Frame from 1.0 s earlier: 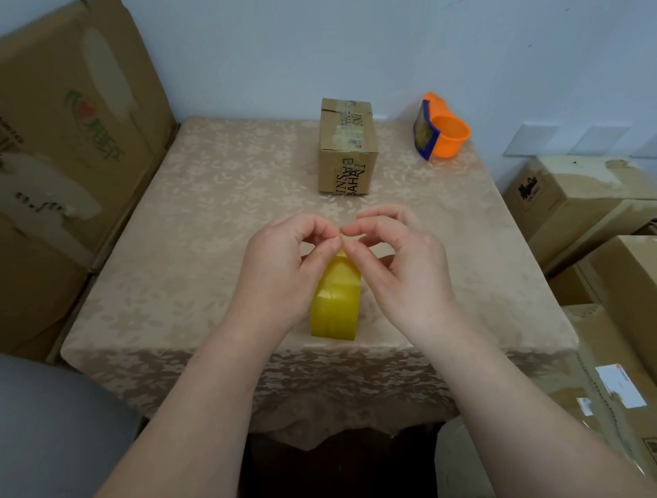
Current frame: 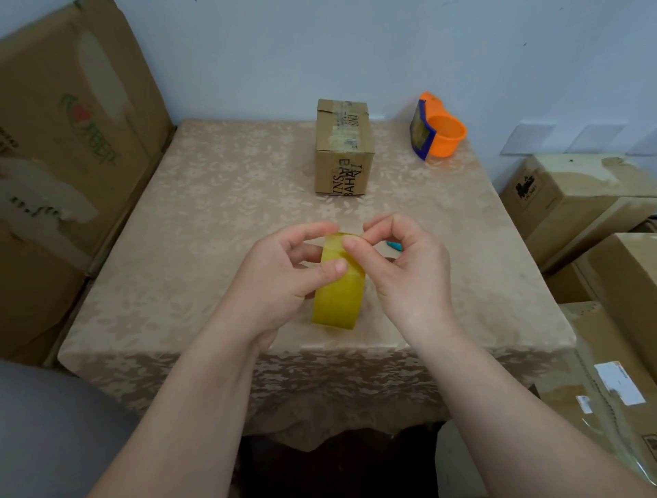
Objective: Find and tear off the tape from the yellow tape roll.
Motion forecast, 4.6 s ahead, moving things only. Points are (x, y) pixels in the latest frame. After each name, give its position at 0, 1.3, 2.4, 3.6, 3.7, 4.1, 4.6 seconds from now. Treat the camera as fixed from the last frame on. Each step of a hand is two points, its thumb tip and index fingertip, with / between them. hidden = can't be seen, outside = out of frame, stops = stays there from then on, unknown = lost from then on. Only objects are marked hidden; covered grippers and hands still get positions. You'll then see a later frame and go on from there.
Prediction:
yellow tape roll: (340, 281) (348, 271) (349, 264) (368, 221) (394, 210) (437, 189) (436, 190)
small teal cutter: (400, 245) (400, 245) (400, 245) (434, 220) (448, 206) (473, 177) (424, 190)
left hand: (349, 267)/(345, 226) (358, 241)/(344, 231) (325, 221)/(332, 230) (383, 245)/(389, 221) (404, 227)/(408, 206) (425, 205)/(431, 188) (414, 217)/(411, 192)
right hand: (347, 237)/(361, 246) (364, 227)/(391, 265) (359, 227)/(381, 251) (422, 224)/(420, 212) (443, 209)/(439, 192) (476, 183)/(481, 169) (458, 200)/(447, 186)

